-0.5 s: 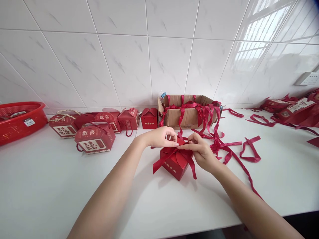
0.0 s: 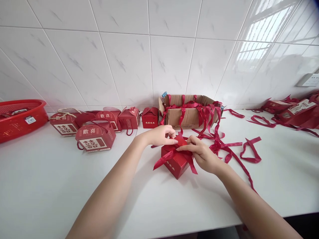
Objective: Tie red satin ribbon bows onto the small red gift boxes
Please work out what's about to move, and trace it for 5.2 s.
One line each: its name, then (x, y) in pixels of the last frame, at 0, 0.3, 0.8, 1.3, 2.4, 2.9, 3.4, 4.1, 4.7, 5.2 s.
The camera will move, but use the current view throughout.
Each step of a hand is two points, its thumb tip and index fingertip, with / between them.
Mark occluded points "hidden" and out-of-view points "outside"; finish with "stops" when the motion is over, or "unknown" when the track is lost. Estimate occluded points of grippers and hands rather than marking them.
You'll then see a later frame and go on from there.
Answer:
small red gift box with satin bow: (176, 160) (178, 160) (178, 161) (178, 162) (181, 159) (180, 159) (182, 159) (180, 176) (176, 170) (176, 169)
left hand: (179, 143)/(169, 141) (179, 142)/(169, 142) (178, 140)/(171, 140) (187, 147)/(181, 147) (176, 141)/(172, 137) (180, 143)/(177, 141) (182, 138)/(171, 142) (179, 152)/(168, 154) (178, 150)/(167, 146) (177, 147)/(164, 144)
right hand: (195, 151)/(177, 151) (195, 153)/(178, 153) (193, 147)/(180, 148) (189, 141)/(198, 151) (201, 131)/(194, 136) (193, 142)/(201, 148) (192, 142)/(199, 148) (189, 162)/(188, 155) (185, 163)/(185, 172) (182, 167)/(172, 161)

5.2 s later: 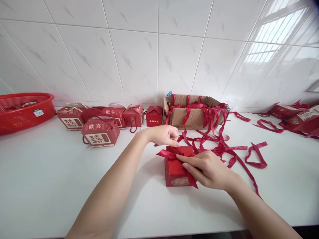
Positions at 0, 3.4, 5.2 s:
right hand: (186, 167)/(176, 160) (195, 138)/(188, 141) (193, 139)/(186, 142)

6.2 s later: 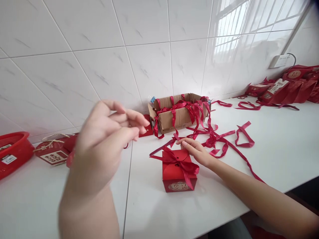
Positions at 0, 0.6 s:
right hand: (183, 142)/(177, 146) (187, 154)/(181, 150)

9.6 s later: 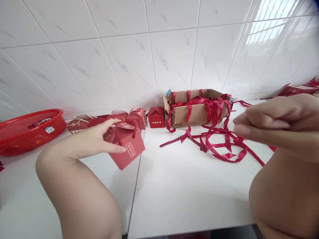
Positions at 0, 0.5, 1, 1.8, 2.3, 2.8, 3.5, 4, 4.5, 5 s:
red gift box with rope handles: (127, 145) (163, 161) (160, 160) (175, 156) (173, 155) (175, 154) (172, 156) (175, 153) stops
long red satin ribbon: (212, 143) (212, 143) (209, 145) (211, 143) (200, 132) (191, 142) (183, 138) (200, 118) (210, 128) (204, 144)
left hand: (125, 146)/(123, 124) (162, 168)/(168, 141) (159, 165)/(164, 141) (175, 169)/(180, 129) (176, 152)/(172, 153) (167, 156)/(167, 150) (172, 141)/(169, 147) (156, 96)/(163, 95) (175, 142)/(158, 147) (164, 142)/(161, 139)
right hand: (237, 129)/(293, 125) (197, 128)/(203, 128) (198, 144)/(201, 142) (201, 139)/(199, 138) (196, 134)/(197, 133) (189, 144)/(192, 140) (183, 144)/(183, 140) (182, 106)/(168, 124) (226, 77)/(229, 100) (180, 128)/(192, 135)

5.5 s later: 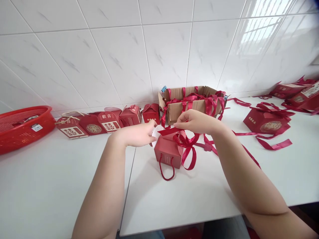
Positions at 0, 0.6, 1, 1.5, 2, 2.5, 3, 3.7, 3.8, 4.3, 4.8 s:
long red satin ribbon: (184, 139) (184, 139) (184, 139) (184, 138) (184, 139) (184, 140) (185, 142) (183, 139) (182, 139) (174, 135) (176, 131)
left hand: (157, 139)/(152, 136) (156, 139)/(156, 130) (155, 139)/(156, 131) (155, 139)/(156, 130) (155, 140)/(153, 135) (156, 140)/(154, 134) (158, 130)/(153, 136) (144, 107)/(143, 114) (136, 98)/(139, 104) (125, 92)/(141, 110) (98, 75)/(129, 84)
right hand: (175, 126)/(183, 131) (174, 124)/(183, 129) (171, 123)/(185, 127) (169, 121)/(186, 125) (166, 121)/(178, 128) (168, 126)/(180, 129) (161, 132)/(173, 136) (174, 123)/(171, 124) (179, 125)/(180, 126) (185, 145)/(189, 140) (186, 122)/(183, 123)

